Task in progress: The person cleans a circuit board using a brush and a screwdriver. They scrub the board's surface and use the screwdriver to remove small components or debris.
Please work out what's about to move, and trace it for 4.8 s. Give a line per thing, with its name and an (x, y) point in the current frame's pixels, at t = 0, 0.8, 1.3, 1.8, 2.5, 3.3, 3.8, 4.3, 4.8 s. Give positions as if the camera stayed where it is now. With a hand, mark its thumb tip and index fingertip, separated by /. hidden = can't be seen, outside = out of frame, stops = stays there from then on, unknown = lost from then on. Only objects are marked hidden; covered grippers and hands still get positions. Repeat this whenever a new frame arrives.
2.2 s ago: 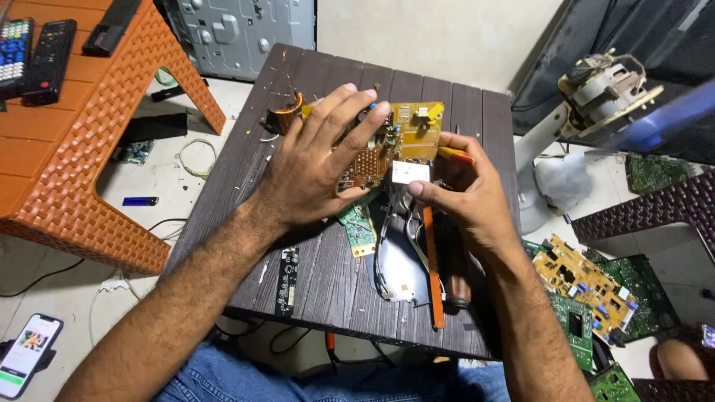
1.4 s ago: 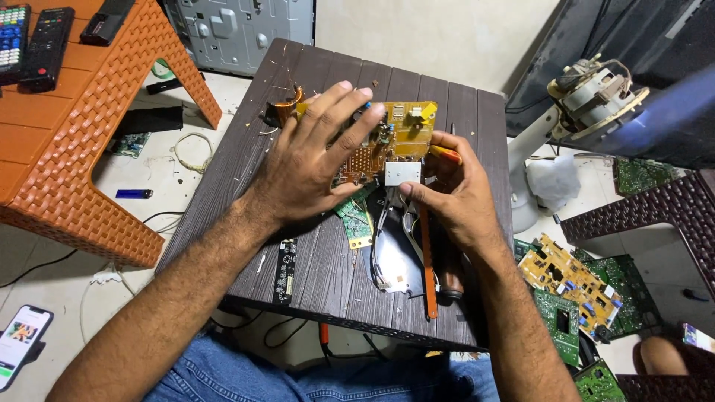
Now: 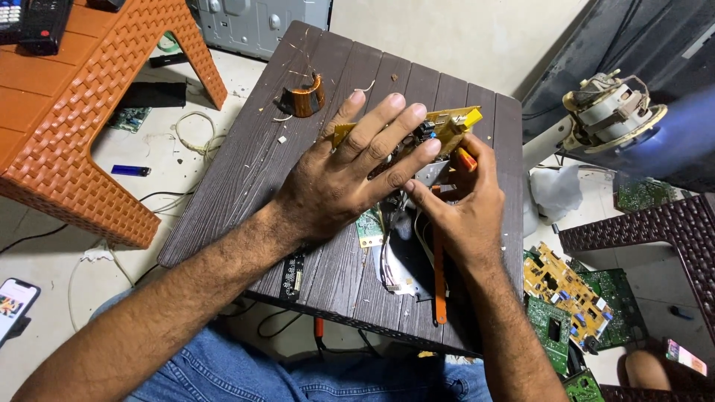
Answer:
yellow circuit board with metal heatsink: (411, 136) (412, 138) (415, 141) (376, 129) (378, 137) (385, 144) (387, 157) (381, 151) (381, 149)
yellow-handled paintbrush: (465, 157) (458, 157) (482, 155) (510, 147) (416, 199) (387, 182) (432, 192) (386, 218) (364, 249)
left hand: (401, 153)/(433, 140) (400, 159)/(436, 144) (415, 202)/(399, 111) (359, 146)/(355, 123) (355, 130)/(360, 139) (365, 144)/(367, 154) (361, 157)/(367, 172) (344, 140)/(337, 179) (348, 135)/(349, 173)
right hand: (407, 183)/(458, 132) (417, 184)/(451, 136) (430, 175)/(474, 129) (446, 166)/(495, 133) (425, 221)/(415, 196) (390, 227)/(381, 203) (441, 239)/(443, 204) (407, 263)/(397, 238) (382, 267)/(363, 252)

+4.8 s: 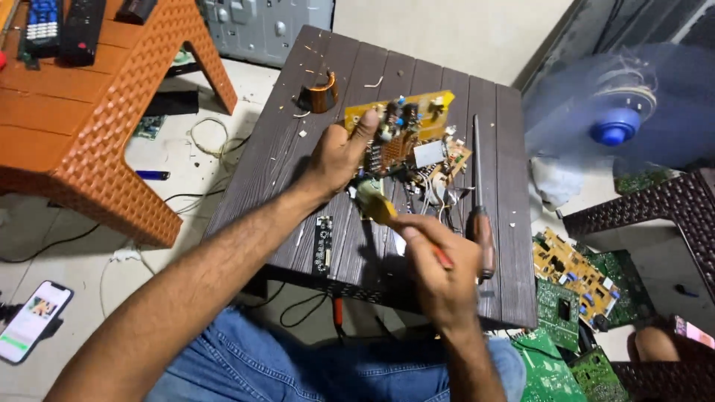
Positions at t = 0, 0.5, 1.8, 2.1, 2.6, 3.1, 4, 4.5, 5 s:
yellow circuit board with metal heatsink: (400, 134) (404, 135) (403, 138) (407, 139) (406, 137) (404, 142) (404, 137) (397, 136) (394, 147)
yellow-handled paintbrush: (393, 219) (395, 207) (396, 181) (404, 173) (404, 186) (379, 208) (411, 191) (380, 210) (398, 204)
left hand: (371, 122)/(370, 158) (378, 123)/(368, 158) (368, 125)/(355, 158) (371, 126)/(360, 157) (372, 119)/(359, 158) (367, 126)/(350, 159) (369, 122)/(353, 160) (363, 119)/(356, 158) (376, 115)/(377, 150)
right hand: (411, 233)/(393, 222) (400, 224)/(386, 214) (397, 221)/(389, 198) (399, 218)/(395, 190) (415, 222)/(403, 208) (397, 231)/(380, 222) (417, 232)/(401, 216) (397, 242)/(381, 228) (390, 231)/(386, 240)

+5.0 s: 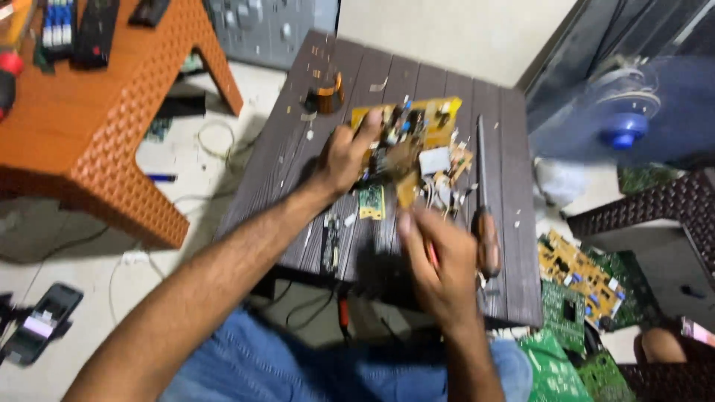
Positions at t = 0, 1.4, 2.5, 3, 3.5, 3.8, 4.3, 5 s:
yellow circuit board with metal heatsink: (404, 138) (410, 134) (403, 121) (411, 133) (406, 136) (408, 159) (407, 159) (414, 154)
yellow-handled paintbrush: (408, 195) (445, 187) (440, 225) stops
left hand: (387, 106)/(387, 141) (379, 114)/(369, 149) (360, 91)/(370, 82) (379, 100)/(385, 116) (379, 102)/(355, 139) (322, 75)/(321, 63) (53, 40)/(33, 22) (46, 46)/(43, 6)
right hand: (401, 221)/(397, 230) (439, 220)/(430, 203) (451, 162)/(465, 139) (462, 136)/(466, 152) (457, 145)/(463, 141) (460, 149)/(464, 152) (458, 146)/(455, 158) (461, 144)/(456, 154)

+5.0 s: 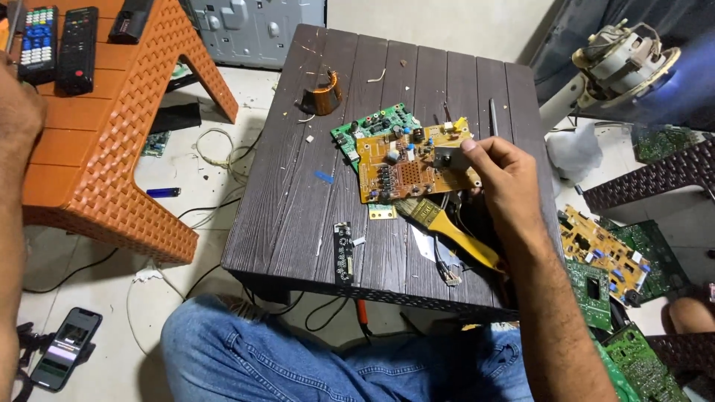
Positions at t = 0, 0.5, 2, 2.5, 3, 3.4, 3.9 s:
yellow circuit board with metal heatsink: (416, 163) (412, 163) (461, 196) (442, 162) (414, 147) (409, 144) (408, 144)
long screwdriver with red and black handle: hidden hidden (579, 279) (496, 311) (445, 330) (454, 327) (458, 331)
left hand: (29, 87)/(21, 48) (35, 87)/(10, 62) (543, 282)/(560, 234) (445, 157)/(447, 142) (427, 141)/(426, 128) (424, 145)/(429, 122) (421, 143)/(427, 124)
right hand: (464, 146)/(460, 157) (462, 147)/(456, 157) (548, 401)/(616, 329) unknown

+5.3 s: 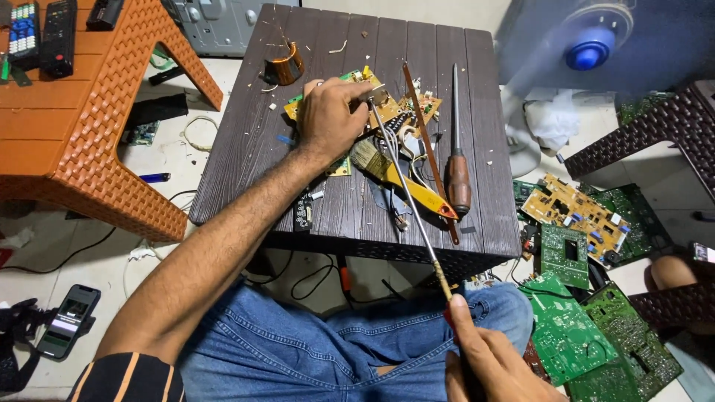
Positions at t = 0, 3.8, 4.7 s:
yellow circuit board with metal heatsink: (352, 107) (337, 106) (337, 106)
long screwdriver with red and black handle: (440, 274) (506, 134) (474, 125)
small green screwdriver: (5, 68) outside (372, 109)
left hand: (366, 101)/(372, 84) outside (332, 132)/(339, 120)
right hand: (463, 353)/(458, 294) (503, 170)/(515, 141) (487, 148)/(497, 131)

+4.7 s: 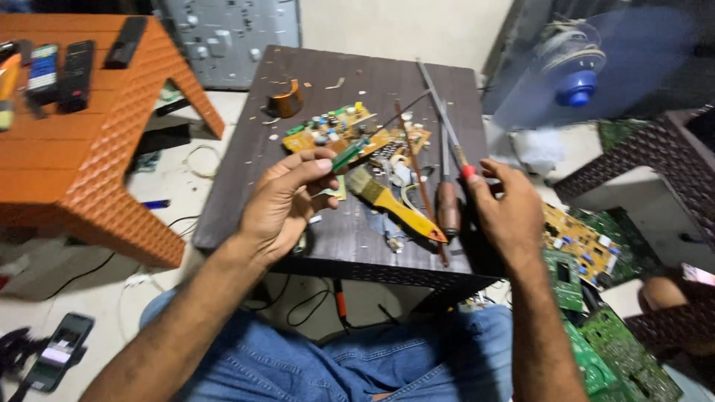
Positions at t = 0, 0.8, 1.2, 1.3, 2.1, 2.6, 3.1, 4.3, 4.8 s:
long screwdriver with red and black handle: (460, 156) (459, 184) (456, 181) stops
small green screwdriver: (363, 145) (378, 145) (382, 150) (385, 150) (397, 174) (378, 162) (376, 157) (370, 152) (372, 147)
left hand: (326, 166)/(333, 155) (340, 165)/(346, 156) (346, 170)/(352, 160) (350, 171)/(355, 162) (352, 117)/(358, 111) (354, 125)/(359, 120) (356, 123)/(359, 110) (357, 122)/(359, 117) (359, 124)/(360, 119)
right hand: (472, 178)/(481, 162) (464, 214)/(470, 196) (463, 198)/(472, 185) (466, 194)/(472, 182) (400, 191)/(399, 186) (381, 174)/(387, 177) (379, 166)/(390, 182) (376, 157)/(385, 185) (372, 150)/(375, 151)

